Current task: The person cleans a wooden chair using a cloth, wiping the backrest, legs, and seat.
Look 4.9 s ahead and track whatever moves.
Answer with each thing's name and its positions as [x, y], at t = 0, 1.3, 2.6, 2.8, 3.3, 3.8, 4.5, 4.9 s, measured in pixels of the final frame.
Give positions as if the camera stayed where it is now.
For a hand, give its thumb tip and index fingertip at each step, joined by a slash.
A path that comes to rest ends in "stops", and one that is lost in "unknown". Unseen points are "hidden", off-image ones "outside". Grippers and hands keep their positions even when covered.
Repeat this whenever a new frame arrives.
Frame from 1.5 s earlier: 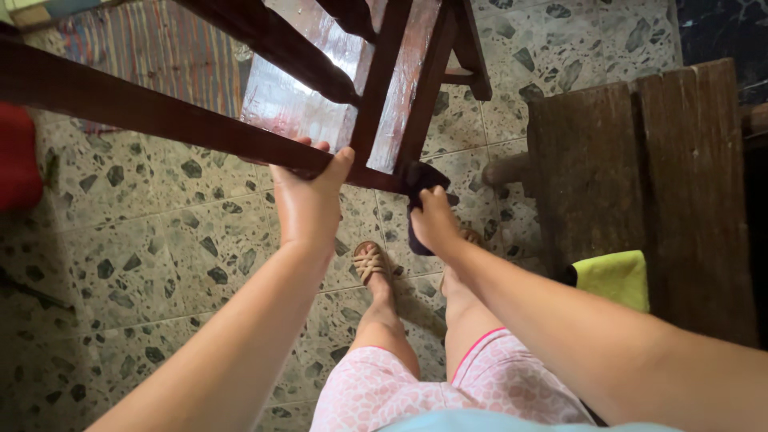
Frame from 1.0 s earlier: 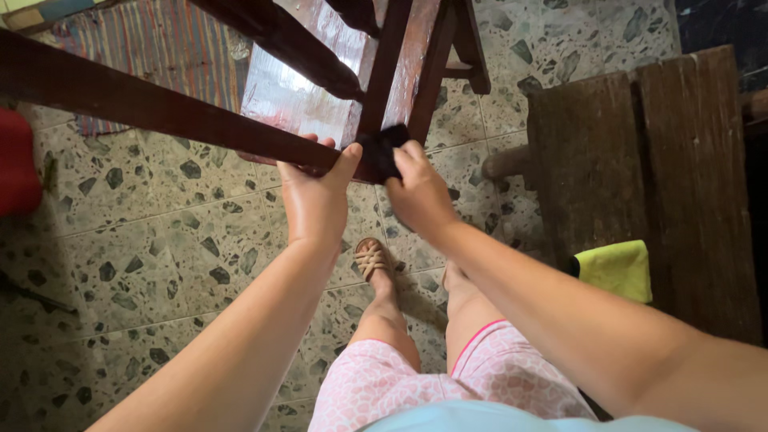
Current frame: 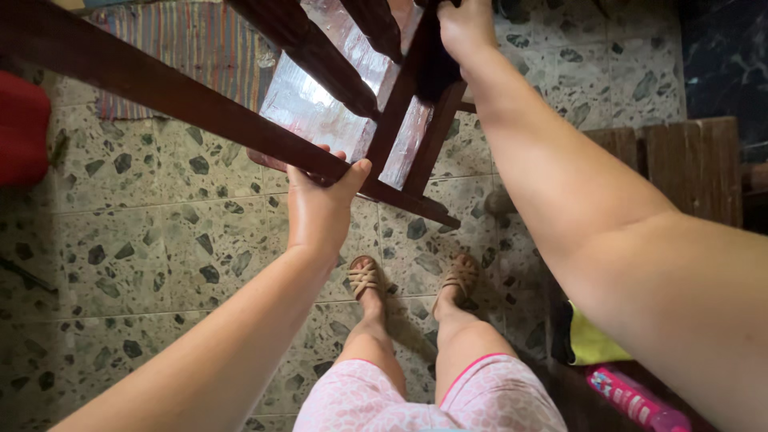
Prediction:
wooden chair: [372, 102] [360, 90] [363, 103] [360, 101] [367, 98] [377, 91] [386, 101] [384, 100]
dark cloth: [437, 66] [397, 91] [400, 174] [393, 168] [458, 68] [423, 207] [436, 205] [438, 196]
left hand: [365, 163]/[326, 149] [359, 157]/[319, 144] [343, 160]/[305, 148] [345, 158]/[306, 144] [362, 151]/[323, 140] [354, 143]/[319, 127] [350, 132]/[314, 120] [348, 127]/[310, 116]
right hand: [443, 4]/outside [388, 122]/[379, 95] [405, 203]/[401, 178] [404, 192]/[387, 171] [452, 76]/[458, 54] [418, 220]/[425, 200] [433, 211]/[438, 189] [441, 201]/[442, 182]

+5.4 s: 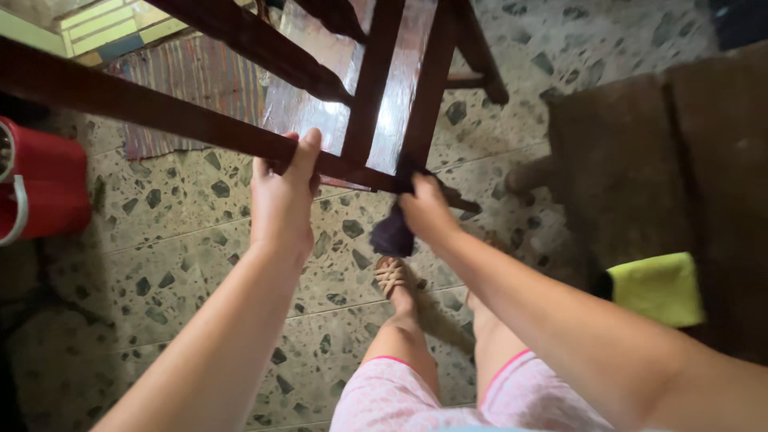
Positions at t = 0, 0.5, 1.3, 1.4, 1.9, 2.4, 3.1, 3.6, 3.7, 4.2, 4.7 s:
wooden chair: [360, 86] [325, 53] outside outside outside [79, 263] [88, 210] [150, 196] [188, 191] [301, 273] [416, 301]
dark cloth: [396, 218] [244, 191] [50, 192] [84, 195] outside [51, 141] hidden hidden hidden hidden hidden
left hand: [314, 136]/[295, 136] [29, 67]/[35, 46] outside outside outside outside unknown
right hand: [406, 194]/[412, 173] [242, 208]/[217, 153] [36, 194]/outside [95, 223]/[46, 155] outside outside unknown

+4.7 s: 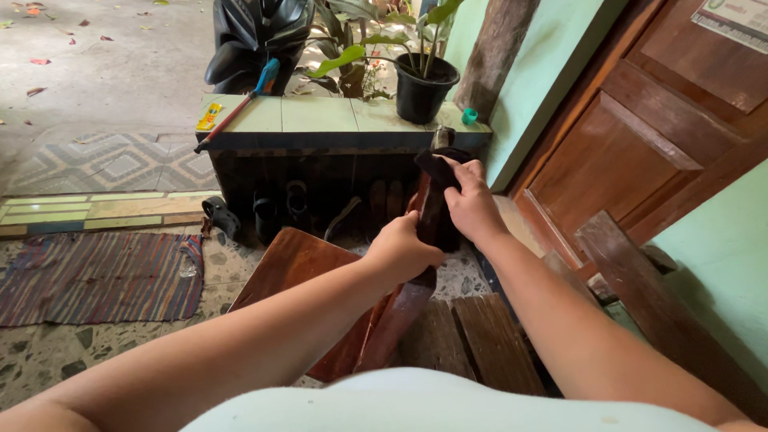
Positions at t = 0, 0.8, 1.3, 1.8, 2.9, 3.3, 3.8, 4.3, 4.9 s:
wooden chair: [384, 306] [378, 321] [385, 331] [385, 331] [347, 283] [343, 281] [350, 271] [354, 296] [355, 300]
dark cloth: [440, 178] [456, 167] [466, 228] [442, 259] [420, 275] [424, 272] [434, 234] [419, 290] [422, 304]
left hand: [440, 260]/[426, 228] [456, 270]/[424, 229] [435, 260]/[426, 254] [409, 229]/[454, 256] [423, 292]/[435, 288] [428, 284]/[437, 282] [443, 247]/[449, 228] [420, 317]/[431, 302] [421, 318]/[430, 321]
right hand: [452, 190]/[437, 156] [465, 173]/[458, 146] [465, 226]/[442, 200] [463, 227]/[442, 200] [437, 253]/[432, 234] [440, 257]/[435, 240] [443, 264]/[432, 239] [418, 282]/[412, 259] [409, 279]/[406, 260]

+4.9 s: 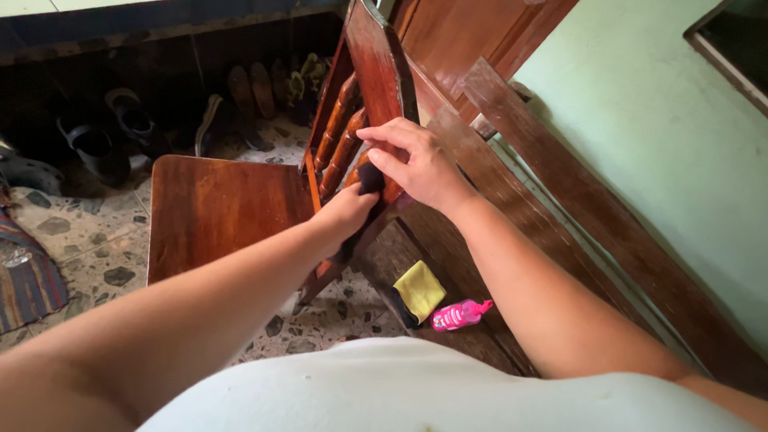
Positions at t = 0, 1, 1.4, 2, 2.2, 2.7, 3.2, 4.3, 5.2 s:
wooden chair: [312, 198] [314, 200] [311, 195] [311, 178] [312, 191] [312, 194] [316, 180] [339, 222] [322, 168]
dark cloth: [370, 182] [370, 186] [358, 212] [360, 211] [353, 220] [369, 167] [367, 119] [369, 68] [378, 77]
left hand: [375, 196]/[380, 196] [376, 194]/[380, 192] [370, 209]/[379, 204] [375, 190]/[381, 192] [358, 221]/[365, 220] [382, 167]/[388, 158] [391, 128]/[386, 112] [386, 84]/[389, 60] [391, 106]/[390, 89]
right hand: [375, 155]/[364, 135] [375, 158]/[364, 140] [373, 156]/[362, 140] [376, 155]/[364, 140] [375, 158]/[362, 138] [380, 156]/[367, 137] [399, 126]/[376, 111] [400, 144]/[406, 80] [409, 141]/[422, 65]

